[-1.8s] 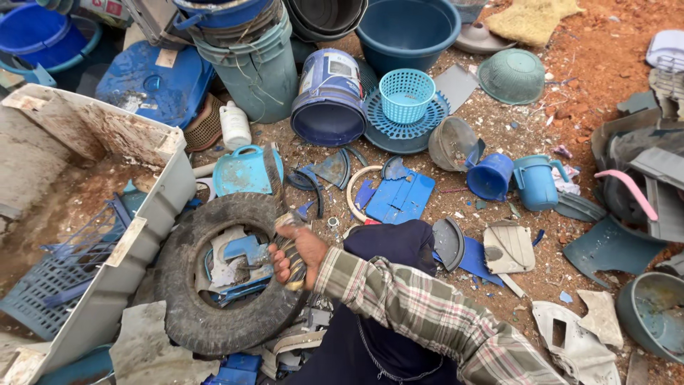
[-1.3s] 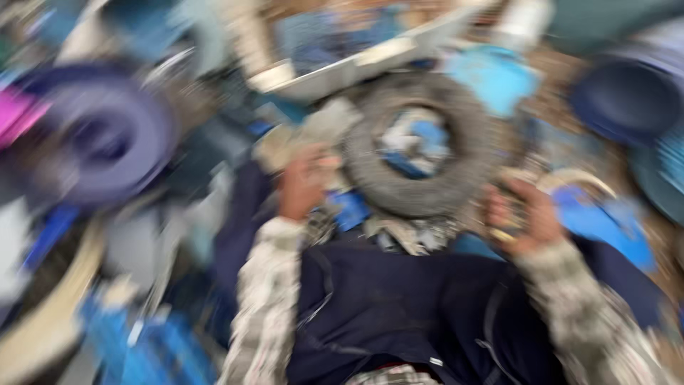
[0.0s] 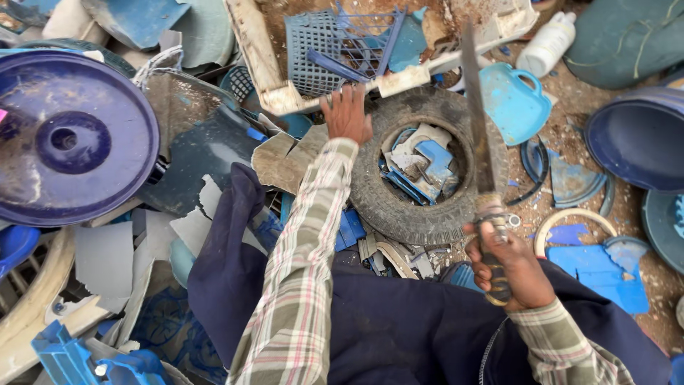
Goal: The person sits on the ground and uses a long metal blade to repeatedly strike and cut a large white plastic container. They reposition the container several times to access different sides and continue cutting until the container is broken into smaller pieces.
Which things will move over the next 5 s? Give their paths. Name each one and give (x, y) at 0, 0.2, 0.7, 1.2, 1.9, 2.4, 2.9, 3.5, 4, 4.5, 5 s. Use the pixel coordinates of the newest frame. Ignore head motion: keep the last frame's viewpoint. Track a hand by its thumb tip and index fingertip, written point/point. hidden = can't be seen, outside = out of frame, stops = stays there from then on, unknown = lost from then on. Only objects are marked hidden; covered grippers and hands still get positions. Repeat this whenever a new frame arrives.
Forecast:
long metal machete: (483, 166) (461, 167) (457, 175) (472, 138) (547, 151) (609, 163) (534, 159) (485, 141) (461, 131) (485, 132) (440, 101)
large white plastic container: (369, 48) (369, 70) (377, 64) (375, 49) (364, 31) (305, 55) (299, 63) (294, 72) (339, 68) (323, 63) (317, 48)
left hand: (369, 123)/(360, 86) (383, 158)/(366, 125) (387, 151)/(373, 121) (366, 96)/(364, 86) (367, 55)/(361, 49) outside unknown
right hand: (490, 228)/(468, 232) (467, 235)/(463, 236) (467, 215)/(483, 220) (474, 204)/(477, 211) (543, 220)/(524, 230) (582, 223)/(560, 231) (526, 233)/(515, 247) (476, 239)/(471, 229) (458, 208)/(473, 192) (467, 210)/(472, 200) (440, 167)/(448, 162)

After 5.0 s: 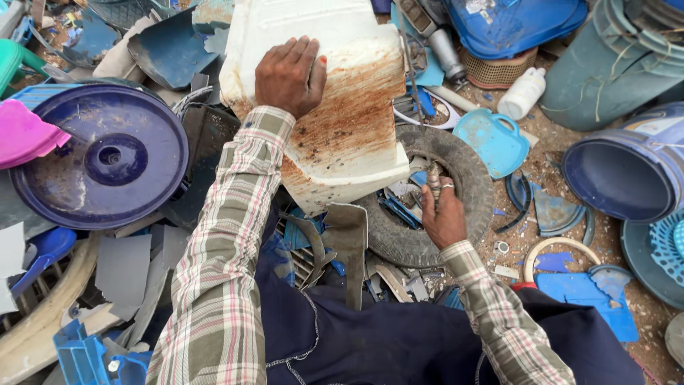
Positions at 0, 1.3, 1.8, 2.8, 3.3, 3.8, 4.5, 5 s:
long metal machete: (423, 134) (431, 110) (619, 138) (441, 148) (535, 69) (419, 93) (424, 97) (637, 71)
large white plastic container: (321, 91) (328, 72) (327, 70) (326, 62) (327, 65) (327, 63) (328, 55) (324, 65)
left hand: (320, 60)/(314, 42) (326, 45)/(320, 24) (326, 41)/(319, 20) (320, 36)/(314, 11) (321, 40)/(315, 15) stops
right hand: (426, 189)/(433, 186) (433, 173)/(440, 173) (473, 170)/(463, 158) (439, 175)/(437, 195) (485, 173)/(475, 149) (420, 158)/(426, 174) (413, 146)/(423, 146) (535, 148)/(529, 135)

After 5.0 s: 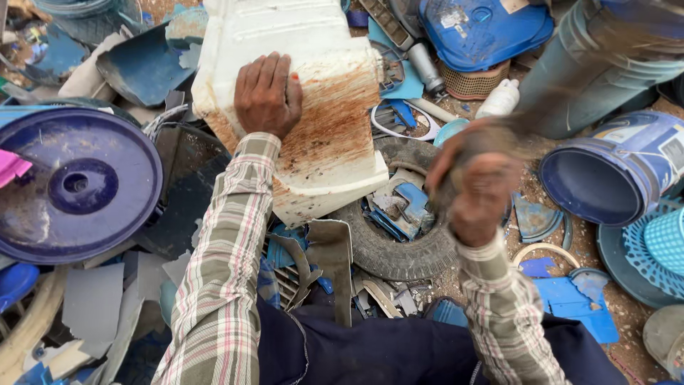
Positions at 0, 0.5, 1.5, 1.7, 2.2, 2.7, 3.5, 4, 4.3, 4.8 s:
long metal machete: (545, 107) (395, 115) (487, 102) (574, 184) (468, 97) (406, 112) (417, 138) (568, 106) (379, 119) (532, 90)
left hand: (292, 77)/(286, 57) (294, 75)/(287, 53) (288, 81)/(282, 59) (291, 79)/(285, 58) (291, 80)/(287, 57) (292, 81)/(288, 58) (289, 83)/(286, 60) (273, 94)/(269, 68) (277, 86)/(273, 60) (282, 85)/(276, 59)
right hand: (477, 168)/(472, 157) (395, 179)/(393, 197) (450, 172)/(425, 171) (427, 161)/(431, 151) (441, 167)/(432, 168) (411, 178)/(405, 183) (416, 177)/(408, 173) (534, 181)/(472, 145) (382, 161)/(387, 172) (497, 155)/(467, 127)

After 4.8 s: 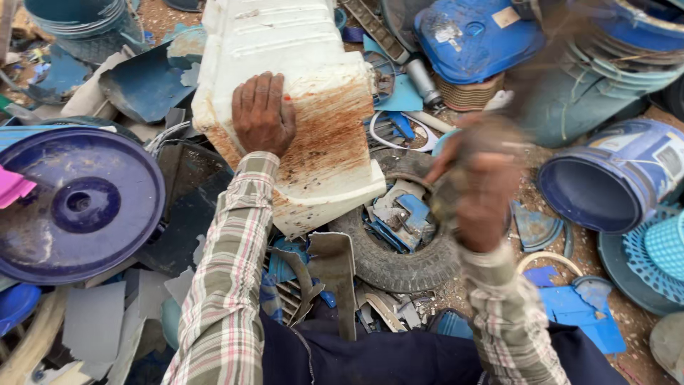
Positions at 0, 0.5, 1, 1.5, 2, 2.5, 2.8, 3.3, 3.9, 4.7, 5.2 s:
long metal machete: (524, 96) (416, 129) (405, 149) (530, 111) (441, 117) (547, 97) (424, 163) (386, 133) (397, 117) (401, 135) (382, 139)
left hand: (283, 98)/(277, 74) (289, 99)/(284, 72) (287, 92)/(281, 66) (284, 100)/(279, 74) (277, 106)/(272, 82) (275, 111)/(270, 84) (275, 104)/(269, 79) (280, 103)/(273, 78) stops
right hand: (494, 159)/(464, 133) (410, 187)/(408, 214) (400, 164)/(401, 181) (476, 170)/(461, 150) (433, 192)/(422, 185) (461, 162)/(461, 152) (419, 176)/(423, 178) (407, 226)/(413, 216) (406, 183)/(406, 185) (414, 195)/(399, 212) (385, 193)/(387, 212)

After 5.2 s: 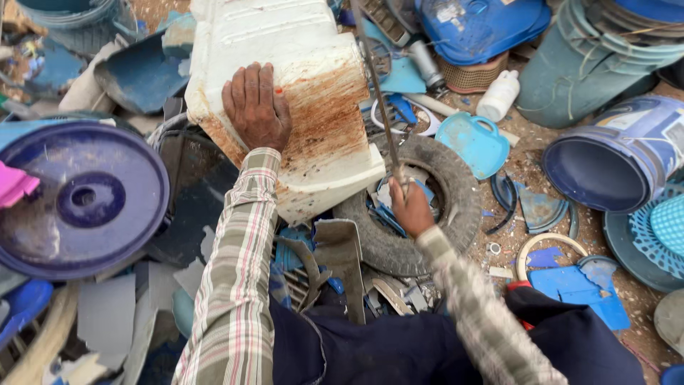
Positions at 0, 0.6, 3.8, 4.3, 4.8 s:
large white plastic container: (283, 91) (285, 94) (386, 184) stops
right hand: (389, 179)/(391, 198) (384, 175)/(387, 198) outside outside outside

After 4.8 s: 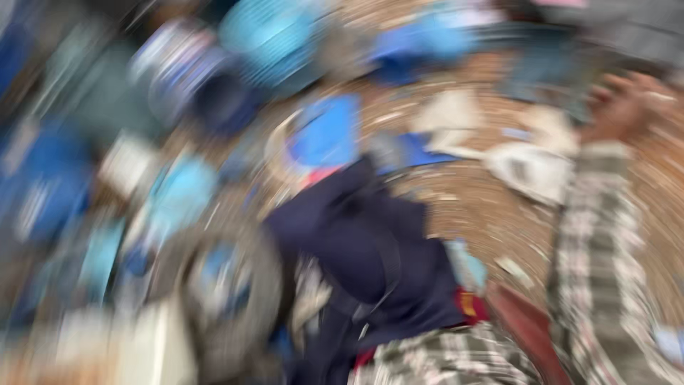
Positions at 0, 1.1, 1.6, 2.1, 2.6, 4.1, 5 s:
long metal machete: hidden (201, 201) (187, 201) (205, 192) (216, 295) (206, 290) (188, 296)
large white plastic container: (107, 348) (107, 348) (107, 348) outside outside outside outside
right hand: (640, 78)/(634, 73) (263, 221)/(264, 203) (258, 227)/(257, 202) (253, 211)/(263, 191) (260, 294)/(271, 281) (151, 351)/(112, 325) (244, 277)/(246, 266)

